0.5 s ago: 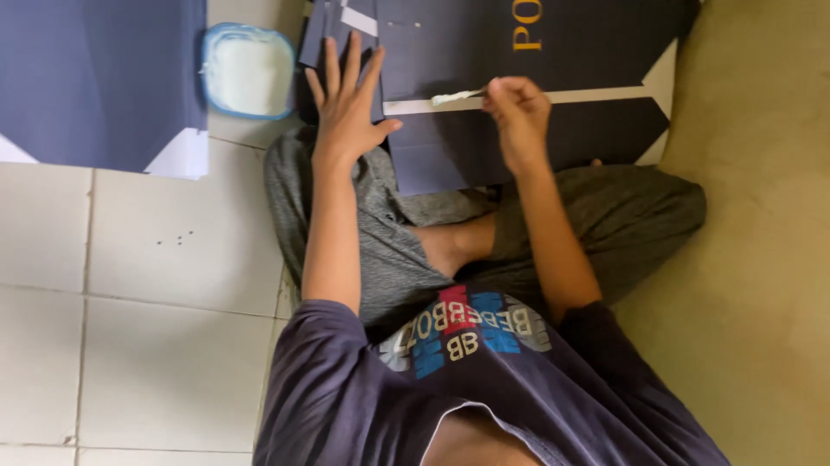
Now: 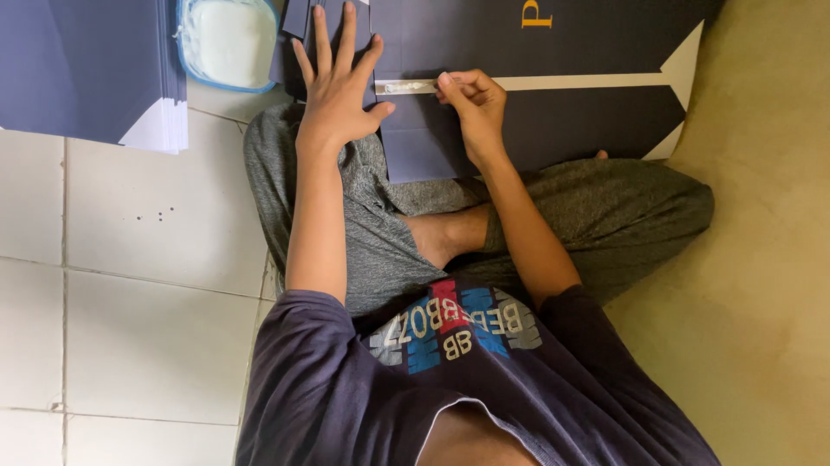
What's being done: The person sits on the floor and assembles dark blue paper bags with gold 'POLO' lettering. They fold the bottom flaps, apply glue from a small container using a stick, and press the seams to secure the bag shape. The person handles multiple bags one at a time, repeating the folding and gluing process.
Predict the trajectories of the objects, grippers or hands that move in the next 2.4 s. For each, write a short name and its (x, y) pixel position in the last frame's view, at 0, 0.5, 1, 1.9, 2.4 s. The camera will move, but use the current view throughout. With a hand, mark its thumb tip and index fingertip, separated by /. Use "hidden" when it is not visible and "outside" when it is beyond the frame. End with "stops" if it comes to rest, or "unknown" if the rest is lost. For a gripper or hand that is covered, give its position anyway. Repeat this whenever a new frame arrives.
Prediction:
thin glue spreading stick: (412, 87) (411, 82) (429, 80) (455, 78) (465, 79)
right hand: (443, 78)/(447, 82) (439, 76)/(444, 81) (455, 75)/(461, 80) (477, 71)/(482, 84) (487, 74)/(493, 88)

